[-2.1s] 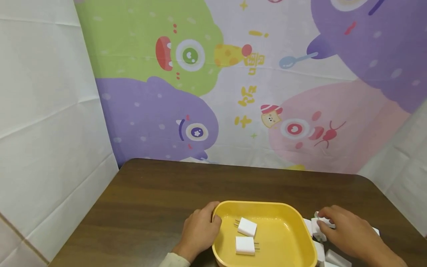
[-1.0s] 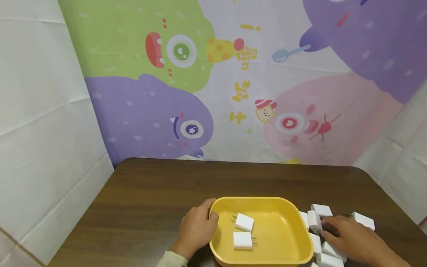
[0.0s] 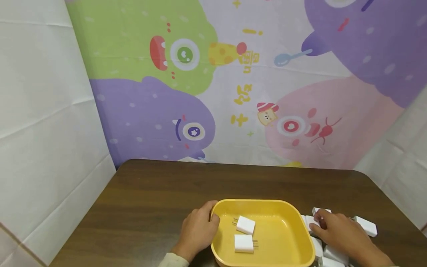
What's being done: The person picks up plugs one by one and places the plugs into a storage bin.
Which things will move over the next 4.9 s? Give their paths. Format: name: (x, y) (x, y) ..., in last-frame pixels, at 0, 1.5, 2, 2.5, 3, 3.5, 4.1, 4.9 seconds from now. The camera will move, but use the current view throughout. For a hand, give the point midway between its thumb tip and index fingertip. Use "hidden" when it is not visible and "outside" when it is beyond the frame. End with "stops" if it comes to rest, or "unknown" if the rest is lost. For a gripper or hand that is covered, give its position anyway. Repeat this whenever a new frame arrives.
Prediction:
white plug: (312, 223) (319, 223) (323, 220) (326, 219) (327, 217) (328, 216) (324, 213) (311, 215)
right hand: (303, 220) (309, 218) (311, 215) (314, 214) (315, 211) (317, 210) (312, 208) (300, 209)

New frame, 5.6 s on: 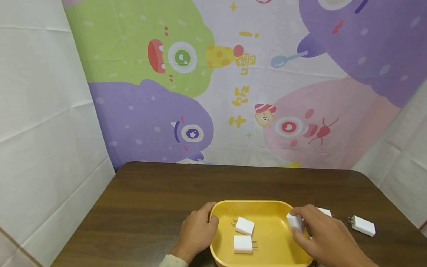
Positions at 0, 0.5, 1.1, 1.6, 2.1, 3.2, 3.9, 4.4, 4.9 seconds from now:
white plug: (296, 222) (288, 229) (279, 243) (277, 250) (275, 255) stops
right hand: (285, 219) (278, 225) (266, 238) (265, 242) (268, 245) (281, 226) (300, 231) (309, 236) (311, 242)

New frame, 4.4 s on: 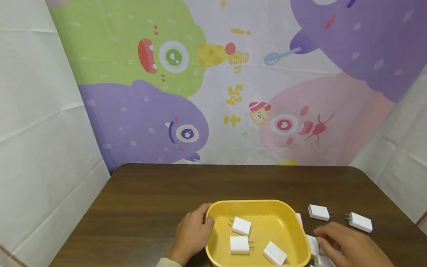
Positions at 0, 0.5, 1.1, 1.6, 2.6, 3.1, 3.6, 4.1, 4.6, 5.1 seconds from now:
white plug: hidden (330, 250) (328, 252) (334, 249) (333, 244) (332, 242) (335, 240) (336, 235) (335, 234) (333, 230)
right hand: (306, 234) (308, 240) (314, 243) (324, 245) (316, 239) (316, 238) (319, 235) (321, 230) (320, 225) (321, 223)

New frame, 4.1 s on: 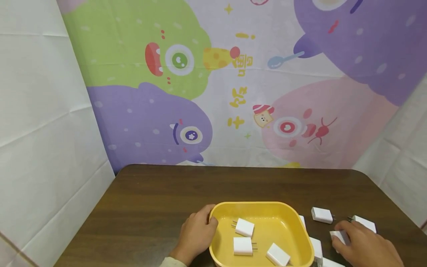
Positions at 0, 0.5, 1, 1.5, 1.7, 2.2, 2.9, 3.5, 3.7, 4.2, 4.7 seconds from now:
white plug: (339, 238) (338, 236) (336, 233) (332, 231) (328, 230) (319, 227) (303, 230) (291, 234) (288, 234) (286, 233) (282, 232)
right hand: (325, 233) (323, 228) (324, 225) (323, 224) (320, 224) (315, 220) (297, 225) (285, 229) (283, 229) (281, 224) (276, 223)

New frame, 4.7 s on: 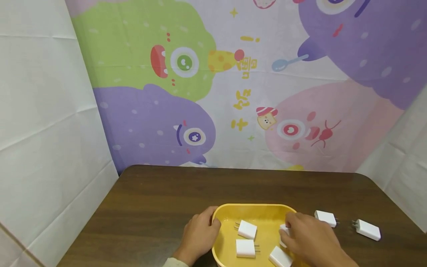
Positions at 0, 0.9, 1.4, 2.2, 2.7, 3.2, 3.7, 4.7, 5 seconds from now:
right hand: (279, 225) (278, 222) (277, 221) (277, 218) (279, 217) (283, 218) (294, 216) (322, 222) (328, 222)

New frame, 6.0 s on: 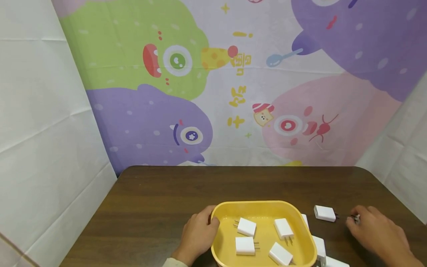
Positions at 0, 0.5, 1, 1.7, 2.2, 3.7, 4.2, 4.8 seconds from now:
white plug: (358, 218) (362, 218) (362, 219) (362, 220) (363, 221) (351, 210) (342, 211) (338, 211)
right hand: (342, 212) (350, 213) (352, 214) (350, 217) (351, 217) (338, 203) (327, 203) (323, 202)

